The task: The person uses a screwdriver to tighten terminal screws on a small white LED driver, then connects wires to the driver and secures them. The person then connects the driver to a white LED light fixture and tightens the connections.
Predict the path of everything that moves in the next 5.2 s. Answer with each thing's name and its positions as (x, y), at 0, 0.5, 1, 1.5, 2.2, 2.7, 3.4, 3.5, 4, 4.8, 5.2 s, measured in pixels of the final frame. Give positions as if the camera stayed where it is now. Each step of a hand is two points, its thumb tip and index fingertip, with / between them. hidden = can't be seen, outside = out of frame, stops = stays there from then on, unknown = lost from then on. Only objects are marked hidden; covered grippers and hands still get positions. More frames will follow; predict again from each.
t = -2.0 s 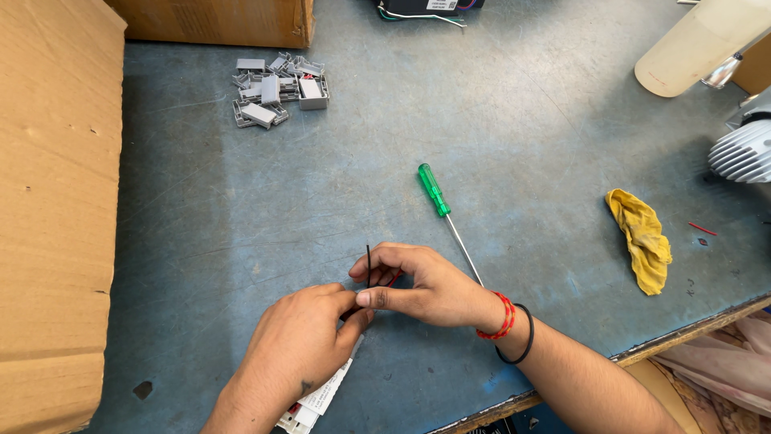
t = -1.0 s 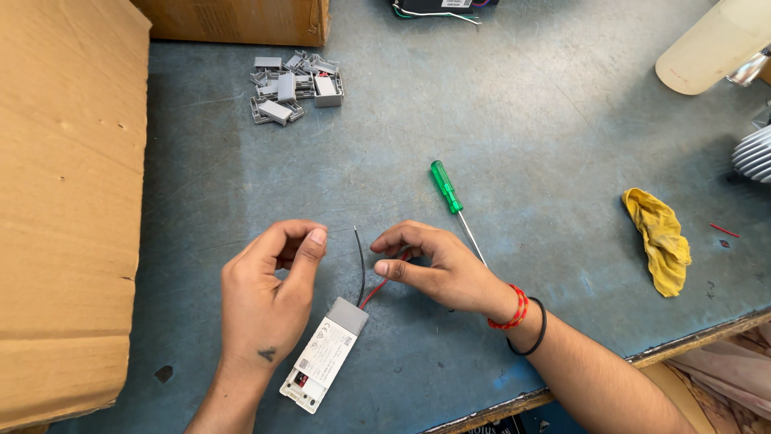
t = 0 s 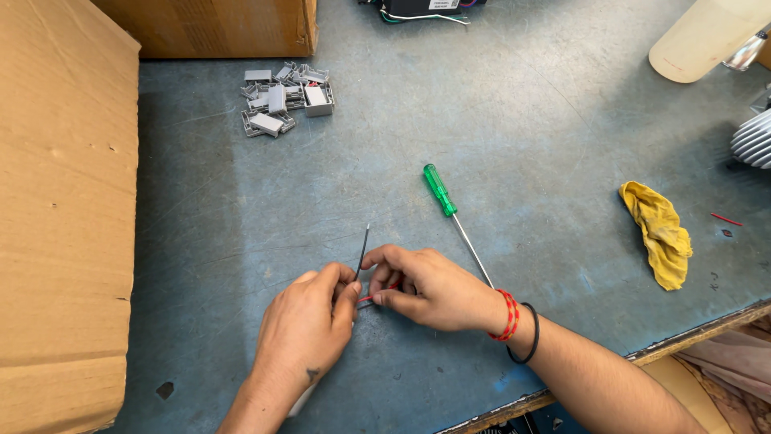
small white LED driver with red and black wires: (316, 362) (321, 344) (332, 345) (327, 353) (325, 351) (323, 348) (323, 348) (323, 347) (311, 351) stops
left hand: (355, 287)/(349, 282) (358, 276)/(359, 269) (378, 294)/(376, 302) (374, 288)/(373, 289) (375, 289)/(375, 288) (374, 282)/(371, 290) (377, 283)/(370, 296) (376, 283)/(370, 294) (375, 286)/(366, 299) (372, 285)/(366, 291) (371, 285)/(367, 286)
right hand: (378, 298)/(365, 272) (403, 245)/(391, 231) (393, 266)/(379, 259) (393, 272)/(382, 262) (396, 264)/(385, 265) (391, 271)/(378, 270) (395, 256)/(381, 269) (394, 256)/(381, 269) (390, 264)/(383, 266) (387, 268)/(382, 259) (388, 270)/(386, 261)

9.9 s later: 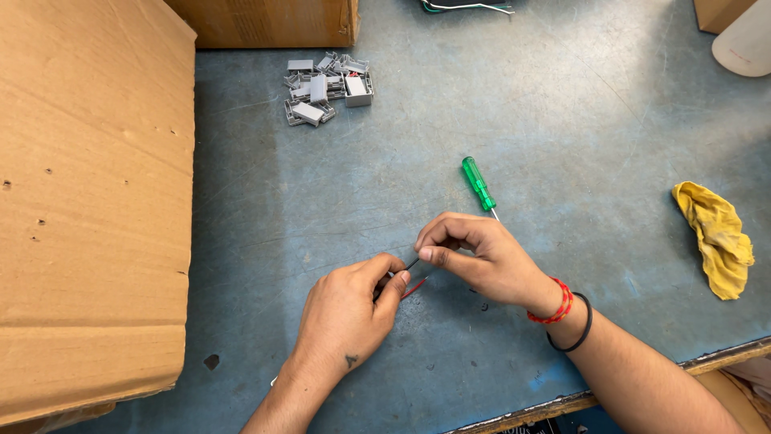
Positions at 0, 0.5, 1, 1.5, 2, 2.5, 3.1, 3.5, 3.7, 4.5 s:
small white LED driver with red and black wires: (342, 339) (344, 341) (348, 353) (338, 367) (336, 385) (334, 404) (327, 402) (323, 392) (323, 392) (426, 395)
green-handled screwdriver: (493, 211) (493, 211) (493, 211) (445, 274) (489, 296) (572, 272) (570, 269) (570, 270) (576, 280) (700, 358)
left hand: (407, 276)/(403, 277) (409, 278)/(404, 280) (411, 284)/(405, 284) (389, 257)/(385, 260) (397, 269)/(400, 273) (413, 311)/(423, 303) (402, 310)/(407, 291) (377, 288)/(368, 281) (372, 293)/(354, 284) (343, 222)/(330, 220)
right hand: (428, 254)/(425, 256) (427, 261)/(424, 262) (431, 261)/(426, 260) (424, 306)/(422, 273) (463, 316)/(462, 296) (553, 276)/(562, 266) (554, 272)/(558, 266) (550, 273)/(556, 265) (553, 281)/(563, 267) (446, 416)/(440, 374)

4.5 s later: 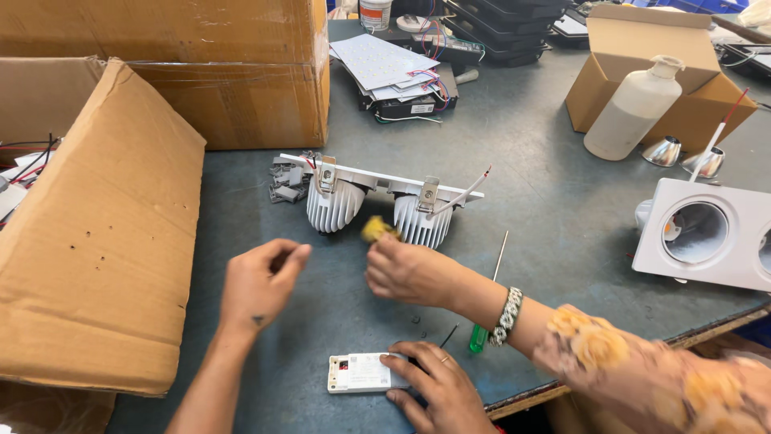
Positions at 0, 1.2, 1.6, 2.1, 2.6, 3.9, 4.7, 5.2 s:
small white LED driver with red and black wires: (373, 373) (388, 333) (388, 333) (448, 315) (442, 310) (429, 318) stops
white twin-lamp LED light fixture: (381, 195) (281, 236) (235, 241) (306, 233) (304, 234) (298, 244) (259, 264) (237, 269)
open cardboard box of LED drivers: (78, 235) (78, 235) (78, 235) (78, 235) (78, 235) outside outside outside
left hand: (309, 249)/(302, 250) (280, 301)/(274, 283) (249, 333)/(257, 300) (345, 338)/(357, 316) (314, 345)/(319, 328) outside (227, 282)/(188, 286) (210, 286)/(192, 253)
right hand: (392, 391)/(384, 357) (414, 338)/(422, 302) (365, 341)/(361, 282) (443, 330)/(447, 289) (442, 330)/(434, 292) (354, 316)/(357, 306) (350, 352)/(348, 321) (340, 326)/(342, 313)

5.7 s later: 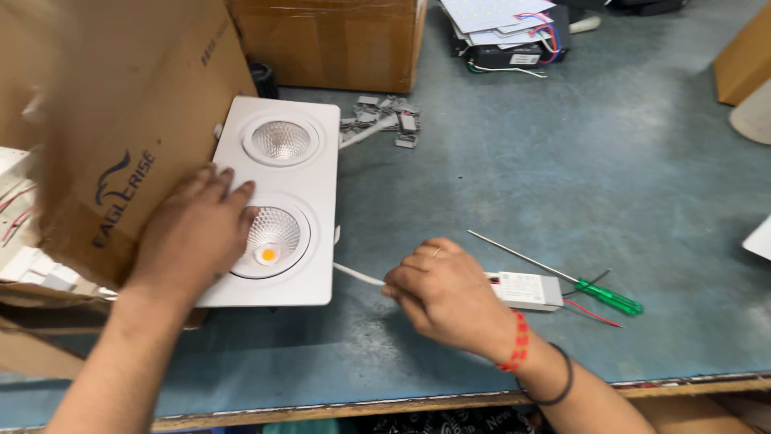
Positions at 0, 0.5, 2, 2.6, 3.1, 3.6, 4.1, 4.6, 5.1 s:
white twin-lamp LED light fixture: (277, 197) (283, 204) (309, 179) stops
open cardboard box of LED drivers: (96, 163) (233, 191) stops
left hand: (251, 212)/(247, 183) (236, 257)/(213, 245) (403, 252)/(400, 254) (405, 250)/(401, 247) (402, 244)/(399, 240) (404, 246)/(402, 249) (403, 246)/(400, 244) (402, 245)/(399, 244) (401, 251)/(401, 253)
right hand: (393, 294)/(397, 291) (375, 298)/(375, 285) (415, 260)/(417, 250) (421, 258)/(424, 244) (428, 251)/(429, 249) (415, 253)/(420, 244) (430, 254)/(431, 250) (418, 254)/(423, 253) (415, 254)/(423, 245)

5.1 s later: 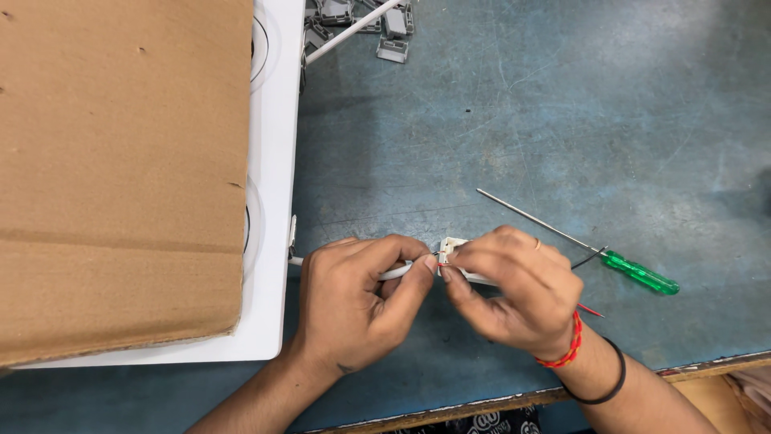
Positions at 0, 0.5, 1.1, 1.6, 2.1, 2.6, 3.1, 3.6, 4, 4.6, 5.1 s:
green-handled screwdriver: (585, 245) (585, 245) (585, 245) (585, 245) (585, 245) (585, 245) (585, 245) (585, 245) (744, 243) (720, 250) (511, 259)
white twin-lamp LED light fixture: (271, 151) (271, 151) (271, 151) (271, 151) (271, 151) (271, 151) (271, 151) (271, 151) (282, 151) stops
left hand: (427, 262)/(425, 263) (428, 265)/(425, 268) (434, 271)/(428, 269) (436, 273)/(429, 272) (435, 268)/(427, 272) (439, 268)/(429, 275) (436, 265)/(429, 263) (425, 236)/(416, 242) (450, 232)/(448, 237) (439, 234)/(440, 241) (441, 251)/(436, 263)
right hand: (446, 262)/(462, 256) (477, 263)/(469, 245) (456, 263)/(462, 259) (457, 265)/(468, 250) (463, 264)/(457, 266) (453, 265)/(463, 250) (466, 256)/(462, 263) (613, 278)/(639, 233) (737, 279)/(741, 253) (547, 287)/(563, 224) (504, 310)/(498, 244)

